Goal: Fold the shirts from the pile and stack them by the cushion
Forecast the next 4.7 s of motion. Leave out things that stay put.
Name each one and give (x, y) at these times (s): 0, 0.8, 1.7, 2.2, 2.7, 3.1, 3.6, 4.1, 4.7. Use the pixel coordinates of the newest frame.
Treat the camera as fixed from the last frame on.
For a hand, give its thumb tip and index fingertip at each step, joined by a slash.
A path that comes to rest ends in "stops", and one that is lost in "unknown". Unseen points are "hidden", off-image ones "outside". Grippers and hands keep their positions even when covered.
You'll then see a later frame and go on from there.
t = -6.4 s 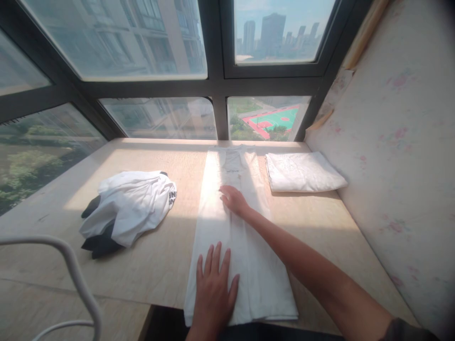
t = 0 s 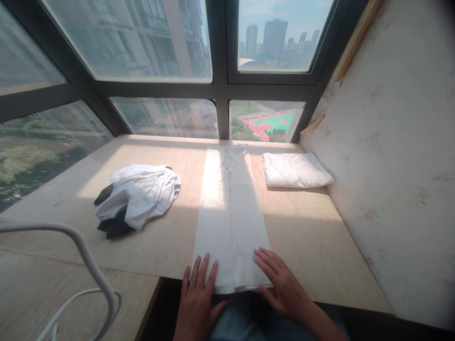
cream button-up shirt: (230, 213) (237, 215) (246, 232) (235, 199) (234, 199) (234, 193) (236, 208) (243, 227) (245, 232)
left hand: (221, 290)/(218, 264) (211, 298)/(222, 286) unknown
right hand: (261, 286)/(252, 261) (287, 288)/(271, 278) (313, 284)/(300, 284) (255, 184)/(248, 179) (256, 184)/(250, 174) (237, 196)/(233, 187) (242, 211)/(238, 200) (250, 235)/(243, 221) (263, 244)/(254, 231)

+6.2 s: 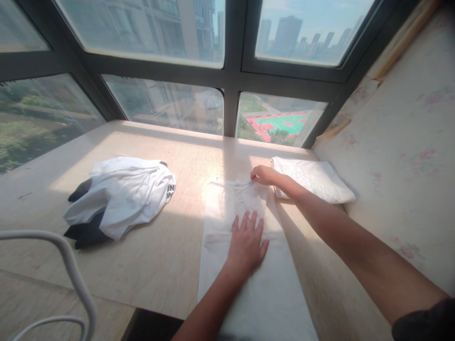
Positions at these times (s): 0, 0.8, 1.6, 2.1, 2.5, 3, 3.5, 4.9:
left hand: (269, 240)/(264, 220) (253, 190)/(252, 188) (248, 191)/(246, 189) (247, 189)/(243, 190) (248, 186)/(244, 186) (242, 190)/(244, 187) (249, 227)/(250, 220) (244, 227)/(247, 218)
right hand: (257, 179)/(253, 181) (267, 184)/(263, 184) (263, 181)/(263, 183) (262, 183)/(260, 182) (249, 225)/(254, 227) (255, 223)/(255, 228) stops

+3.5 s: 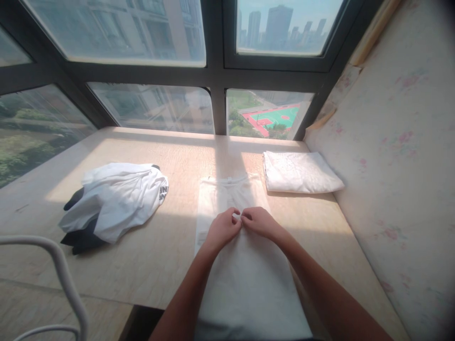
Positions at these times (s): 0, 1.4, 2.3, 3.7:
left hand: (240, 223)/(241, 216) (236, 223)/(239, 214) (238, 206)/(242, 202) (225, 203)/(222, 189)
right hand: (245, 219)/(246, 225) (246, 222)/(249, 225) (247, 215)/(245, 222) (241, 195)/(240, 187)

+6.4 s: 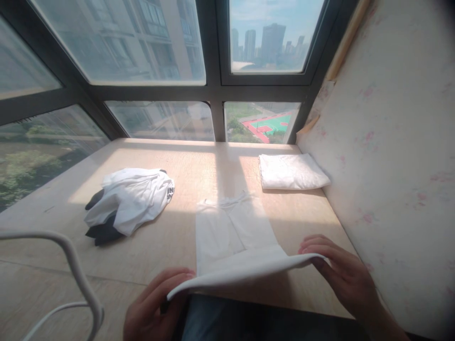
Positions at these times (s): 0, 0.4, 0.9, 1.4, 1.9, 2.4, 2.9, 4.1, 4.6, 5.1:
cream button-up shirt: (238, 246) (231, 227) (231, 226) (247, 242) (249, 247) (246, 243) (262, 247) (292, 170) stops
white T-shirt with black lettering: (133, 197) (133, 197) (133, 197) (133, 197) (133, 197) (133, 197) (133, 197) (133, 197) (136, 197) (162, 198)
right hand: (314, 260)/(305, 261) (258, 188)/(253, 186) (233, 221)/(232, 206) (257, 233)/(257, 217) (287, 230)/(290, 217) (276, 236)/(273, 237) (295, 223)/(285, 220) (237, 219)/(233, 221) (238, 220)/(232, 222) (237, 213)/(233, 206)

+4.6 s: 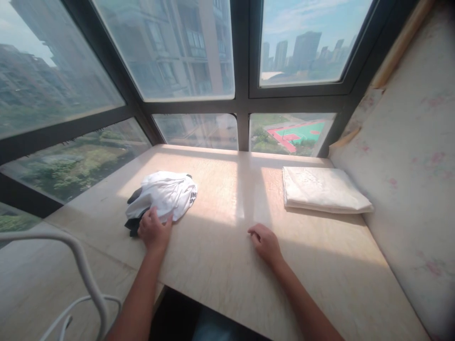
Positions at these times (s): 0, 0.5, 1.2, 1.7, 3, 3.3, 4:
white T-shirt with black lettering: (165, 196) (185, 200) (224, 231) (219, 214) (234, 224) (237, 229) (254, 233)
left hand: (184, 209)/(177, 204) (244, 227)/(240, 223) (262, 279)/(266, 283) (211, 227)/(216, 233) (284, 305)/(280, 266) (250, 270)/(255, 256) (215, 215)/(217, 214)
right hand: (255, 233)/(248, 234) (254, 226)/(251, 217) (252, 232)/(247, 226) (251, 244)/(250, 246) (283, 277)/(274, 269) (290, 273)/(281, 272) (334, 230)/(318, 209)

